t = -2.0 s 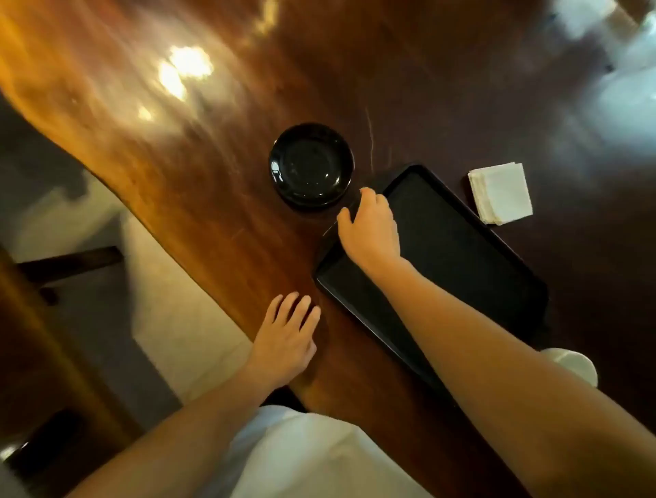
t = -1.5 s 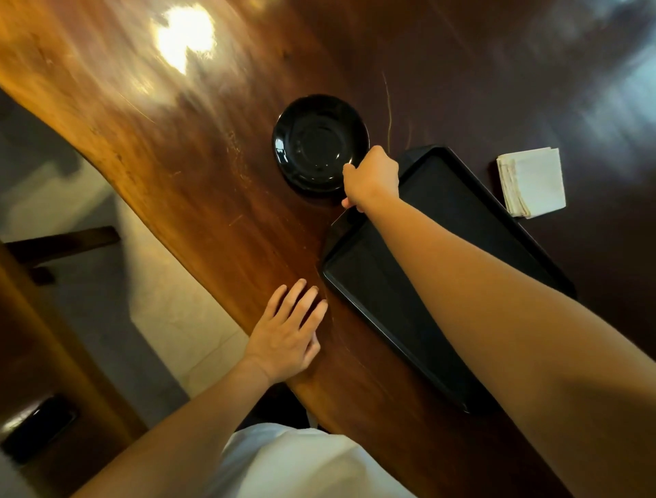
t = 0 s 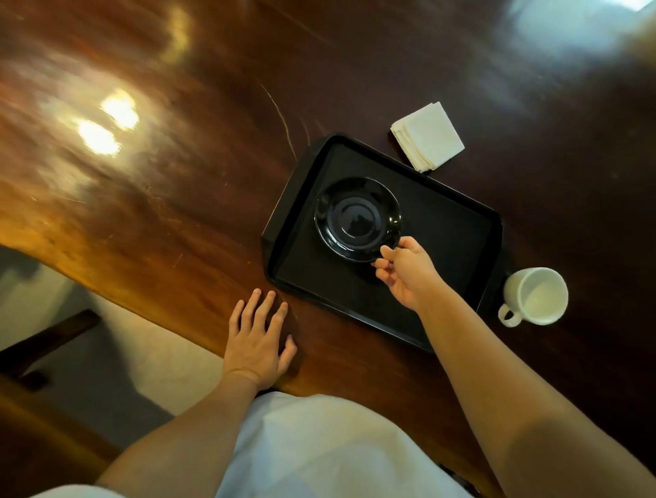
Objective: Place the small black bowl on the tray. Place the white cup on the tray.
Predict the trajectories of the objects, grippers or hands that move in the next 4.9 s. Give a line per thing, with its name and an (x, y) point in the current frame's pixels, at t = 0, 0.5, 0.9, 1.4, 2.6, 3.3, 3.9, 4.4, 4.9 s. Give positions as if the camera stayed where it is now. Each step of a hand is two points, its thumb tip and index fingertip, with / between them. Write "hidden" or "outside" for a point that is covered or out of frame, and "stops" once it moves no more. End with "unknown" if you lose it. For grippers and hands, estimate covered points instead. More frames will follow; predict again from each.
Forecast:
small black bowl: (358, 219) (357, 207) (357, 197) stops
white cup: (536, 296) (536, 296) (536, 296) (536, 296) (547, 303) (541, 302) (472, 251) (457, 233) (453, 235)
left hand: (293, 334)/(279, 308) (291, 335)/(279, 309) (293, 336)/(280, 310) (292, 336)/(279, 310) (308, 333)/(280, 304) stops
right hand: (383, 253)/(380, 243) (382, 240)/(380, 229) (376, 241)/(381, 228) (425, 265)/(423, 261) (518, 311)/(501, 316) (521, 320)/(517, 324) (464, 275)/(458, 280) (449, 257)/(439, 262) (499, 222)/(504, 233)

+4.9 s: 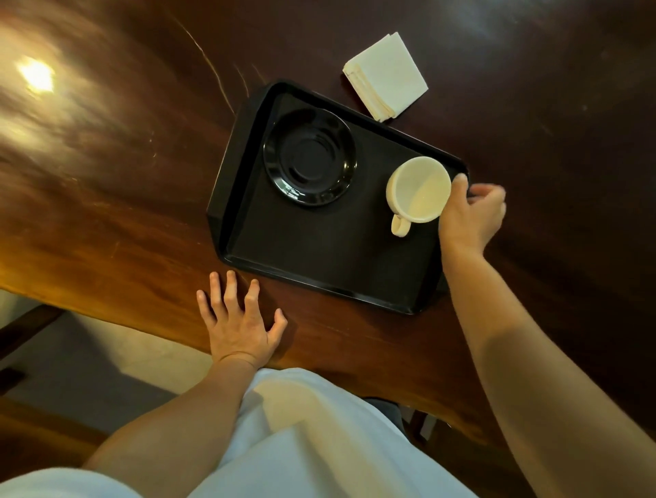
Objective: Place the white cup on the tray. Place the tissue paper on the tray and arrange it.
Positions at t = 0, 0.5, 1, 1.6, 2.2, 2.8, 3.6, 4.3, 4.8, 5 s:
white cup: (418, 191) (418, 191) (418, 191) (418, 191) (418, 191) (418, 191) (420, 188) (451, 180) stops
stack of white tissue paper: (385, 77) (385, 77) (384, 79) (402, 79) (351, 263) (340, 244) stops
right hand: (464, 174)/(470, 185) (405, 92)/(429, 72) (379, 104)/(423, 79) (409, 97)/(421, 84) (368, 263)/(365, 246) (372, 247)/(370, 239) (397, 221)/(394, 224) (426, 211)/(426, 218) (394, 226)/(392, 230) (338, 209)/(334, 213)

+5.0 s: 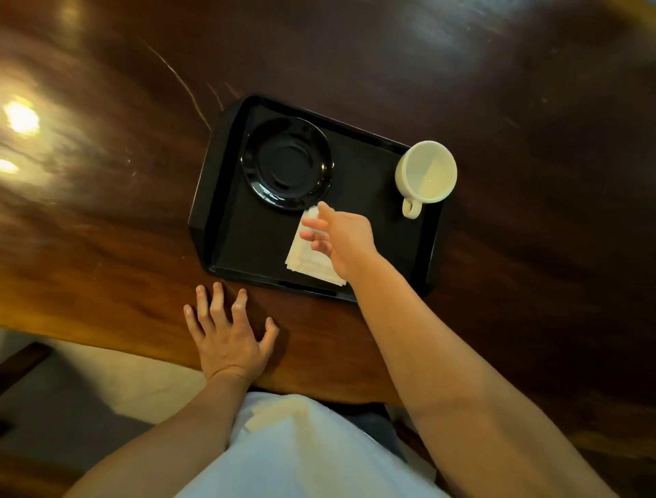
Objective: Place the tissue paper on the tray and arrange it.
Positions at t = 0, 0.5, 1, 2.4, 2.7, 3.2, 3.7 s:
small black bowl: (287, 163) (285, 154) (282, 144) stops
stack of white tissue paper: (316, 252) (316, 252) (316, 252) (357, 230) (339, 231) (344, 221) (347, 224)
right hand: (319, 209)/(316, 215) (293, 207)/(292, 209) (303, 195)/(300, 195) (378, 257)/(385, 253) (355, 255)/(356, 267) (328, 250)/(336, 213) (324, 256)/(339, 215)

